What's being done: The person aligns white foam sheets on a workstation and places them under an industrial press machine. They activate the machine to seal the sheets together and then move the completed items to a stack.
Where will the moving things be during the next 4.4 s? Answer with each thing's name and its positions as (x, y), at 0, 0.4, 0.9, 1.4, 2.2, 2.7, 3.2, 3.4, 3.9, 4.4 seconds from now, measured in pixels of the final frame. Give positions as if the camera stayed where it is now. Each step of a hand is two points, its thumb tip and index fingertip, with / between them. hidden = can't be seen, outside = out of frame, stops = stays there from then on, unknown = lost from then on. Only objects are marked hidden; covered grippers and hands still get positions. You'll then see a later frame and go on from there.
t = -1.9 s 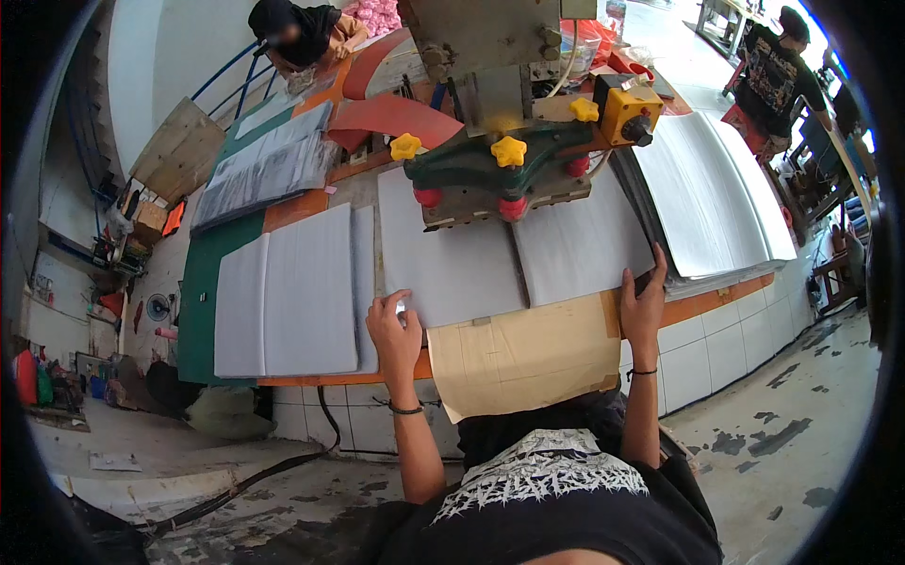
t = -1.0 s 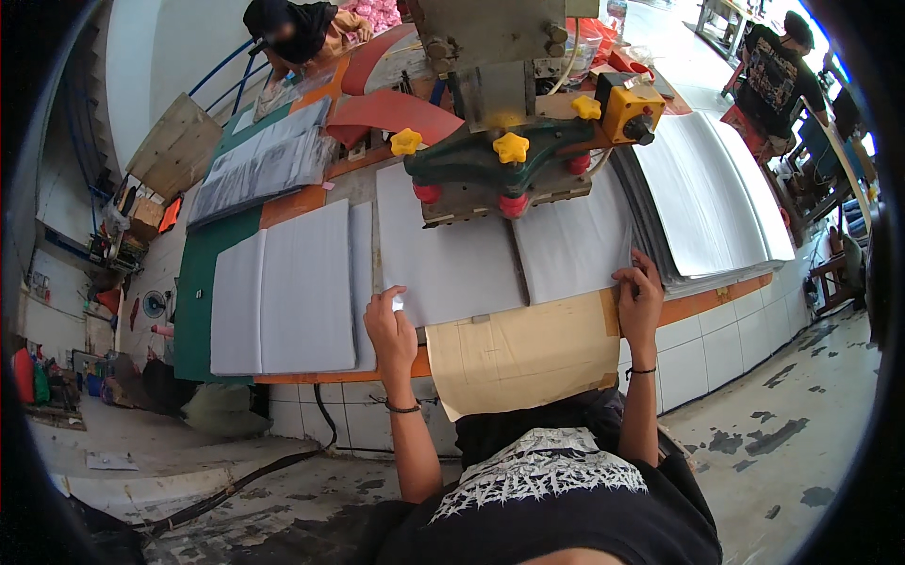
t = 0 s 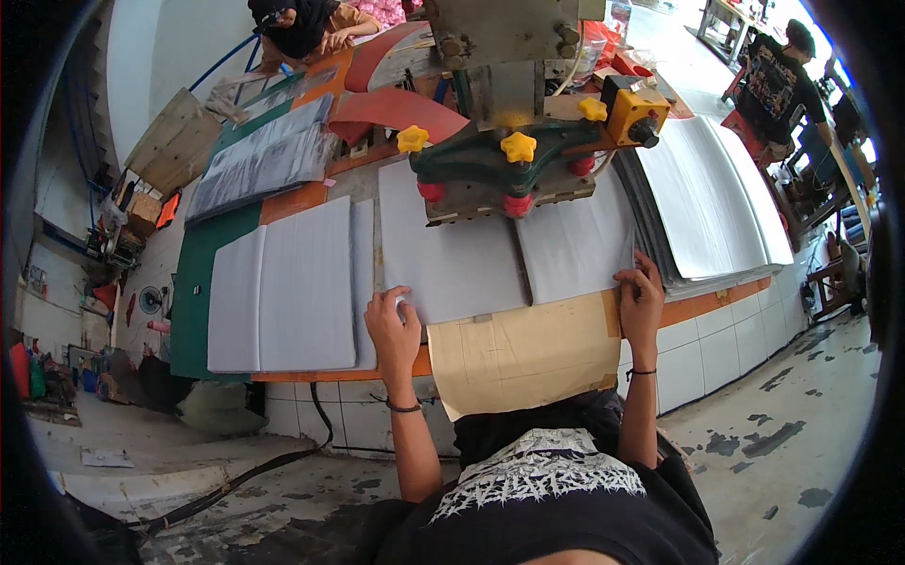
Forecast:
left hand: (402, 305)/(404, 290) (402, 305)/(405, 290) (404, 304)/(406, 291) (404, 304)/(406, 291) (412, 297)/(407, 291) (411, 298)/(405, 289) (410, 314)/(375, 302) (427, 313)/(416, 301) (427, 295)/(431, 290) (424, 294)/(430, 289)
right hand: (627, 281)/(621, 277) (627, 282)/(621, 278) (630, 282)/(622, 278) (629, 283)/(623, 278) (630, 281)/(624, 276) (630, 280)/(623, 275) (624, 273)/(633, 252) (623, 274)/(632, 254) (610, 267)/(619, 270) (612, 248)/(610, 251)

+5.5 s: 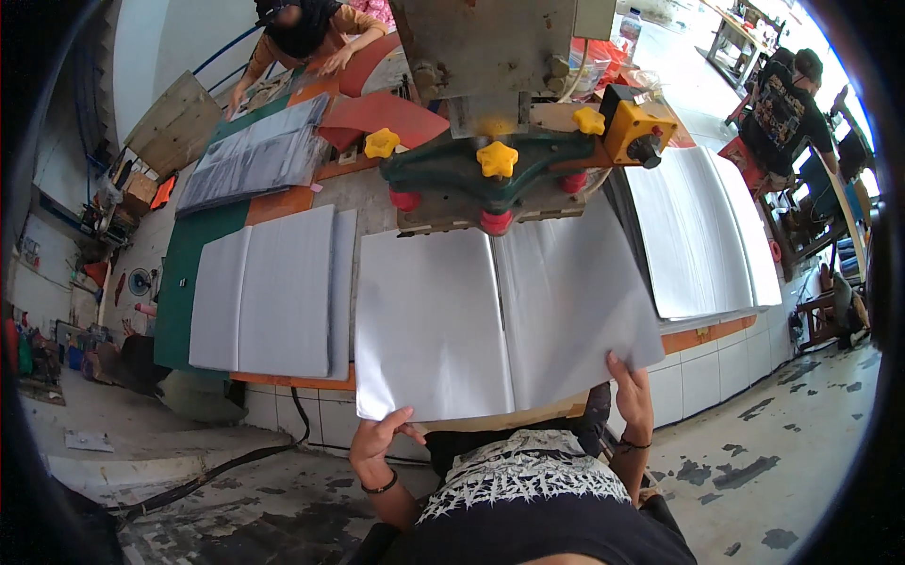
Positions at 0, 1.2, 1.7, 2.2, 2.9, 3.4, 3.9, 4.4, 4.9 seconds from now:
white foam sheet set: (502, 314) (564, 331) (574, 318) (571, 311) (558, 307) (550, 308) (595, 319) (695, 312) (757, 268)
left hand: (406, 407)/(402, 383) (557, 391)/(561, 353) (551, 386)/(556, 357) (568, 375)/(569, 340) (621, 368)/(621, 344) (425, 421)/(432, 434) (460, 423)/(466, 422) (571, 436)/(582, 417) (667, 367)/(667, 351)
right hand: (610, 354)/(613, 336) (666, 358)/(670, 347) (687, 358)/(688, 355) (691, 342)/(685, 341) (635, 358)/(642, 345) (653, 353)/(654, 334) (715, 363)/(706, 347) (778, 346)/(763, 328) (791, 348)/(784, 336)

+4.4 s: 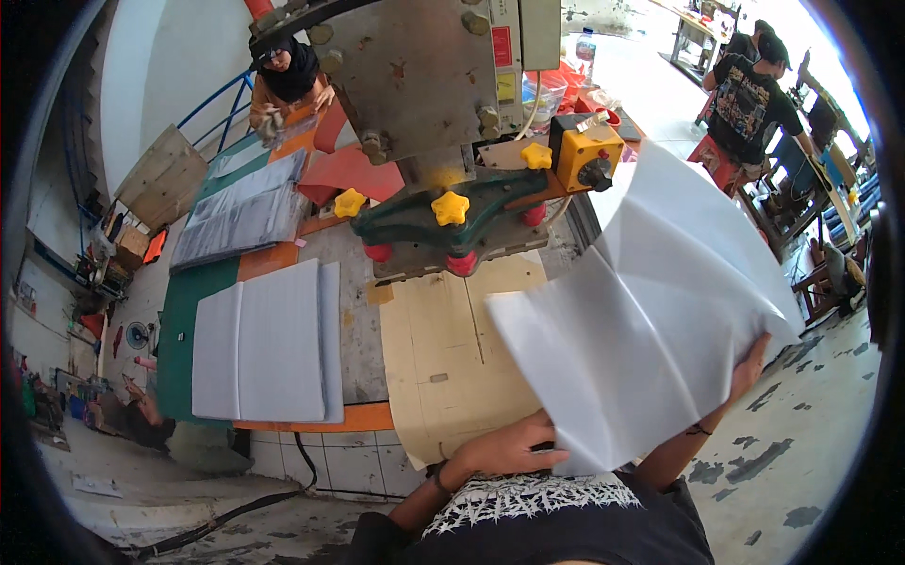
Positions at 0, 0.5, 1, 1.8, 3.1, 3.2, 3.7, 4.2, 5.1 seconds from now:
white foam sheet set: (648, 328) (711, 277) (678, 257) (678, 252) (677, 238) (672, 239) (686, 242) (666, 235) (666, 235)
left hand: (562, 457)/(571, 438) (647, 379)/(646, 364) (619, 338)/(585, 269) (638, 353)/(633, 274) (646, 337)/(647, 288) (645, 336)/(645, 288) (650, 339)/(652, 287) (514, 424)/(522, 398) (292, 380)/(283, 377)
right hand: (767, 335)/(750, 321) (784, 333)/(775, 323) (773, 299)/(765, 302) (754, 288)/(749, 277) (773, 272)/(765, 267) (769, 267)/(758, 263) (770, 270)/(764, 266) (774, 304)/(769, 303) (712, 324)/(722, 328)

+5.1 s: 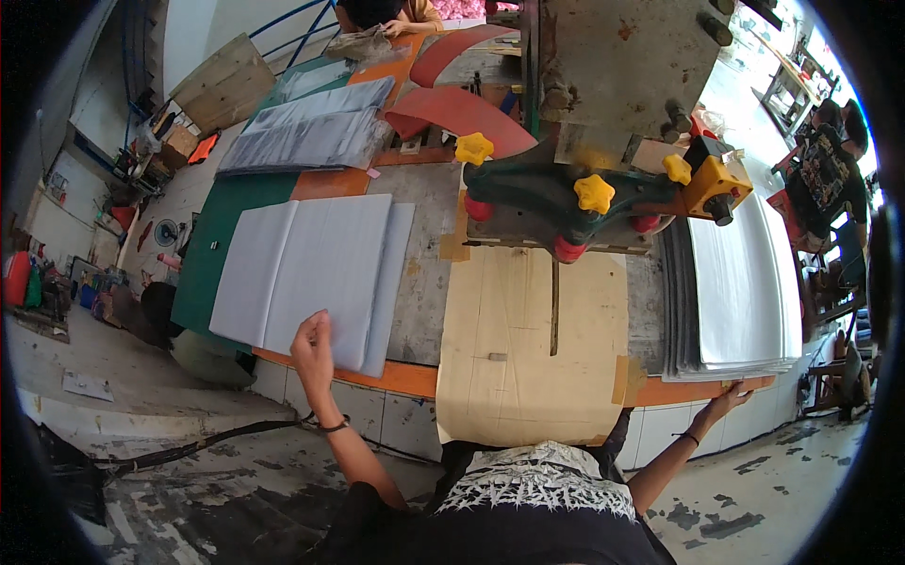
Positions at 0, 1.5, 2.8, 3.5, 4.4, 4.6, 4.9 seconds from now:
white foam sheet set: (300, 277) (301, 278) (304, 290) (311, 298) (317, 287) stops
stack of white foam sheets: (308, 282) (310, 284) (309, 294) (311, 301) (317, 291) stops
left hand: (333, 319)/(322, 312) (281, 338)/(272, 349) (336, 365)/(318, 364) (358, 368)/(326, 372) (229, 307)/(217, 322) (235, 297)/(222, 320) (235, 296)/(219, 319)
right hand: (746, 380)/(751, 385) (743, 383)/(749, 387) (359, 218)/(382, 196) (373, 219)/(394, 197) (382, 208)/(397, 196) stops

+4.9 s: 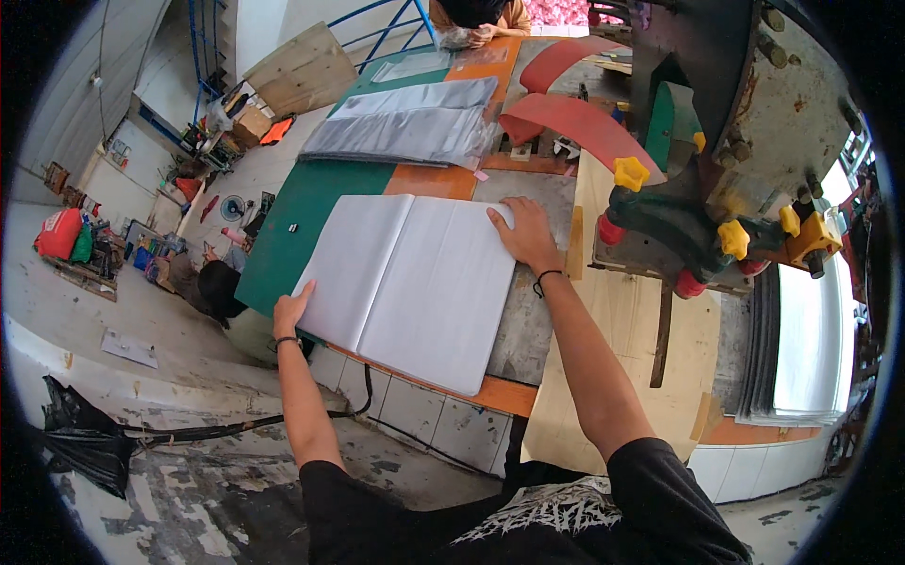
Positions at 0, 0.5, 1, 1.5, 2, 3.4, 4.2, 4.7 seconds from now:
white foam sheet set: (406, 285) (410, 282) (407, 283) (401, 288) (404, 284) (382, 298) (385, 297) (378, 288)
stack of white foam sheets: (406, 290) (410, 286) (408, 287) (401, 291) (404, 289) (382, 302) (385, 300) (378, 290)
left hand: (313, 282)/(290, 302) (288, 275)/(299, 291) (308, 278)/(292, 301) (269, 285)/(288, 287) (300, 298)/(297, 298) (286, 314)/(283, 317) (288, 307)/(277, 314) (286, 305)/(284, 309)

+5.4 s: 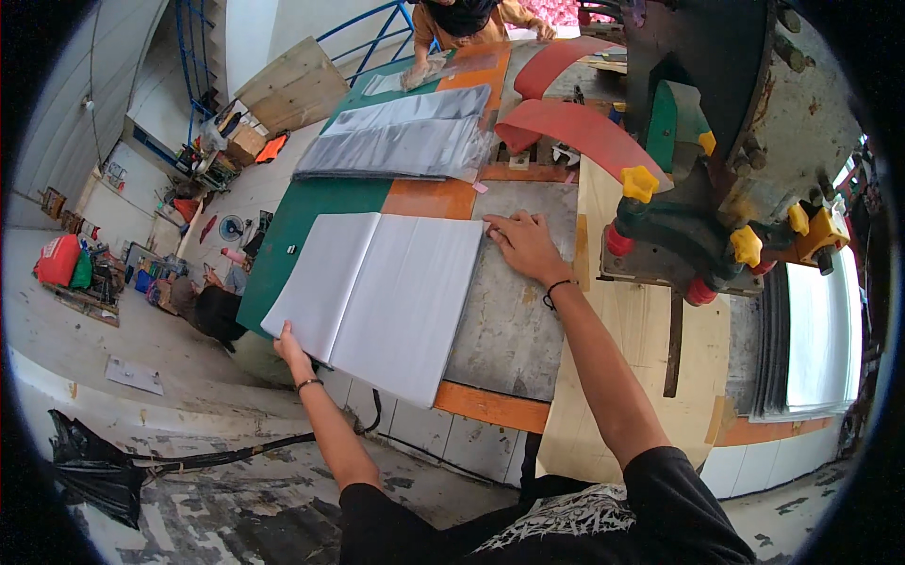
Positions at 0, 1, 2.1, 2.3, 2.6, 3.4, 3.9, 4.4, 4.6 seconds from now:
white foam sheet set: (373, 299) (380, 302) (385, 302) (388, 310) (408, 319) (475, 361) (529, 364) (570, 357) (585, 358)
left hand: (284, 318)/(284, 325) (289, 321)/(287, 331) (399, 309)/(371, 286) (408, 317)/(377, 297) (387, 357)/(362, 340) (440, 424)/(430, 409) (497, 433)/(468, 409) (551, 429)/(537, 409) (539, 420)/(551, 421)
right hand: (494, 235)/(487, 222) (505, 236)/(489, 223) (455, 297)/(483, 270) (444, 334)/(482, 291) (487, 344)/(521, 294) (586, 414)/(601, 379) (643, 429)/(650, 408) (687, 416)/(693, 397) (704, 404)/(713, 387)

